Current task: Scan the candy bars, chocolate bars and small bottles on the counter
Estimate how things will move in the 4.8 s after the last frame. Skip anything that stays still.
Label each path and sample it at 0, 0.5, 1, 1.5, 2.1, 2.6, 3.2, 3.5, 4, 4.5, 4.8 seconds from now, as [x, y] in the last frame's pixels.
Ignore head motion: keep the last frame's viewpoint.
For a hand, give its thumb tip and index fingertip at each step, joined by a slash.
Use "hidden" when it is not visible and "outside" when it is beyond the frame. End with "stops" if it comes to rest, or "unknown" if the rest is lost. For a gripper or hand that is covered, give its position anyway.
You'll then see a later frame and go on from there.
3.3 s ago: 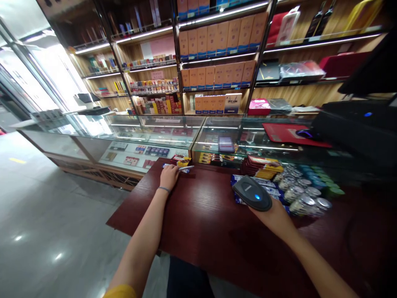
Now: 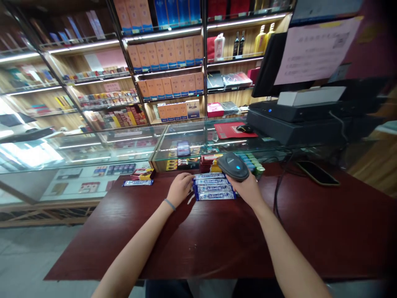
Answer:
black handheld barcode scanner: hidden [201, 184] [194, 194] [199, 190] [195, 195] [208, 179] [241, 165] [244, 164] [243, 164] [230, 169] [210, 174]
blue and white candy bar: [138, 183] [138, 183] [142, 185] [159, 178] [166, 185] [166, 181] [209, 177] [214, 177] [214, 177] [208, 176] [208, 176]
left hand: [191, 182]/[196, 177] [147, 184]/[152, 178] [140, 188]/[141, 183] [151, 182]/[155, 182] [163, 184]/[166, 183] [164, 183]/[166, 178] [201, 183]/[206, 179] [208, 183]/[214, 179] [211, 183]/[215, 179] [176, 177]/[179, 171] [151, 179]/[153, 170]

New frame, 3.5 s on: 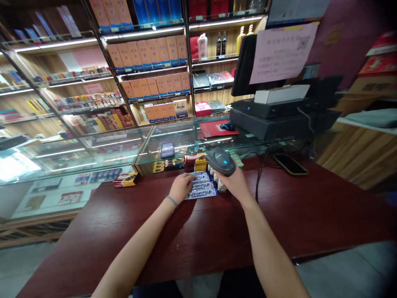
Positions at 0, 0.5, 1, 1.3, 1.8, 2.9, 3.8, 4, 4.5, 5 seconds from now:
black handheld barcode scanner: [221, 161] [220, 162] [208, 167] [190, 174] [180, 183] [179, 193] [216, 160] [228, 157] [229, 156] [211, 164]
red and yellow chocolate bar: [126, 176] [126, 176] [126, 176] [126, 176] [127, 177] [150, 176] [180, 153] [195, 155] stops
left hand: [191, 182]/[197, 178] [194, 183]/[198, 178] [159, 179]/[162, 173] [134, 184]/[136, 174] [134, 185]/[134, 176] [145, 180]/[147, 175] [179, 158]/[180, 154] [194, 161]/[198, 157] [200, 164]/[205, 156] [157, 171]/[159, 165]
right hand: [215, 171]/[219, 162] [214, 170]/[218, 162] [200, 176]/[203, 169] [185, 184]/[188, 171] [178, 193]/[178, 182] [180, 202]/[180, 191] [210, 169]/[216, 159] [220, 165]/[224, 158] [222, 163]/[227, 157] [203, 172]/[206, 166]

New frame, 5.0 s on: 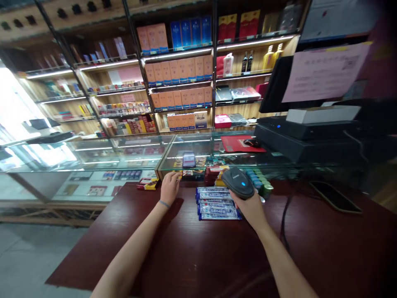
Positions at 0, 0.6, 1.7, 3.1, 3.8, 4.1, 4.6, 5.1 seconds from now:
black handheld barcode scanner: [238, 182] [198, 201] [200, 205] [248, 181] [256, 181] [234, 184] [209, 190] [211, 193]
red and yellow chocolate bar: [148, 180] [148, 181] [173, 184] [218, 165] stops
left hand: [178, 180]/[180, 174] [156, 190]/[157, 181] [164, 187]/[163, 183] [214, 166]/[217, 162] [222, 175]/[226, 166] [178, 182]/[179, 176] [164, 188]/[159, 181] [156, 184]/[156, 180]
right hand: [229, 190]/[231, 183] [197, 212]/[197, 199] [202, 215]/[200, 200] [245, 191]/[246, 181] [252, 190]/[252, 185] [230, 192]/[230, 188] [206, 199]/[205, 192] [209, 203]/[209, 196]

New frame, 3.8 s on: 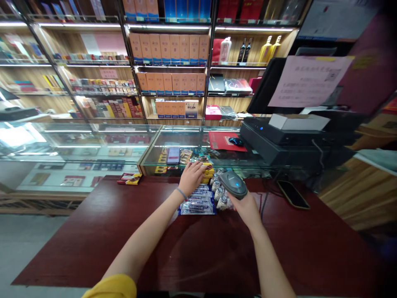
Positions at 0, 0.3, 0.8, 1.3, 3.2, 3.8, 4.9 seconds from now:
black handheld barcode scanner: [233, 184] [213, 185] [189, 189] [191, 192] [224, 180] [236, 180] [192, 185]
red and yellow chocolate bar: [130, 177] [130, 177] [129, 177] [130, 177] [185, 159] [204, 163] [201, 163]
left hand: [203, 174]/[208, 167] [161, 179]/[162, 173] [146, 183]/[142, 175] [137, 180]/[138, 176] [187, 162]/[188, 159] [209, 173]/[212, 167] [144, 184]/[140, 176]
right hand: [228, 192]/[229, 186] [208, 193]/[209, 189] [186, 198]/[185, 190] [188, 201]/[189, 194] [218, 187]/[220, 181] [230, 186]/[232, 180] [187, 194]/[188, 186]

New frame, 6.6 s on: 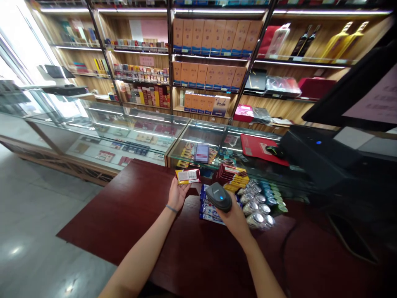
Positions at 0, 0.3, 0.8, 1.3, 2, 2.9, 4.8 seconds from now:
black handheld barcode scanner: [218, 197] [217, 200] [225, 195] [264, 191] [288, 195] [265, 194] [248, 196]
red and yellow chocolate bar: [188, 175] [187, 175] [188, 174] [217, 155] [240, 169] [238, 170] [186, 172]
left hand: [176, 177]/[181, 174] [176, 176]/[180, 174] [186, 179]/[182, 173] [213, 161]/[214, 156] [241, 180]/[249, 174] [198, 196]/[206, 189] [183, 174]/[178, 171]
right hand: [216, 206]/[220, 191] [216, 210]/[215, 196] [223, 205]/[226, 192] [258, 197]/[259, 192] [279, 201]/[281, 194] [254, 198]/[255, 206] [234, 201]/[238, 193]

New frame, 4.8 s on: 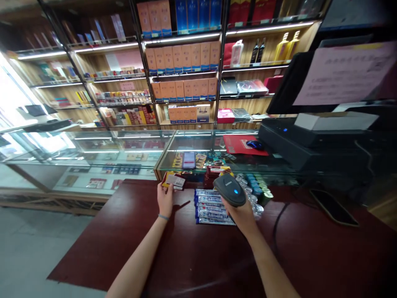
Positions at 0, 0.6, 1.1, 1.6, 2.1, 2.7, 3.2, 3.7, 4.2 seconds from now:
black handheld barcode scanner: [230, 190] [196, 208] [200, 206] [204, 204] [205, 203] [206, 201] [207, 199] [249, 184] [263, 184]
red and yellow chocolate bar: [174, 180] [169, 187] [165, 186] [144, 187] [145, 183] stops
left hand: [173, 184]/[168, 182] [166, 190]/[163, 190] [161, 189]/[159, 188] [145, 190]/[149, 187] [151, 189]/[151, 185] [152, 188]/[154, 184] [151, 190]/[154, 186] [182, 176]/[184, 169] [226, 178]/[231, 171]
right hand: [218, 197]/[222, 190] [197, 218]/[196, 205] [200, 215]/[201, 206] [201, 212]/[203, 200] [201, 211]/[203, 200] [204, 212]/[205, 200] [205, 209]/[206, 197] [238, 190]/[242, 191] [254, 191]/[257, 189]

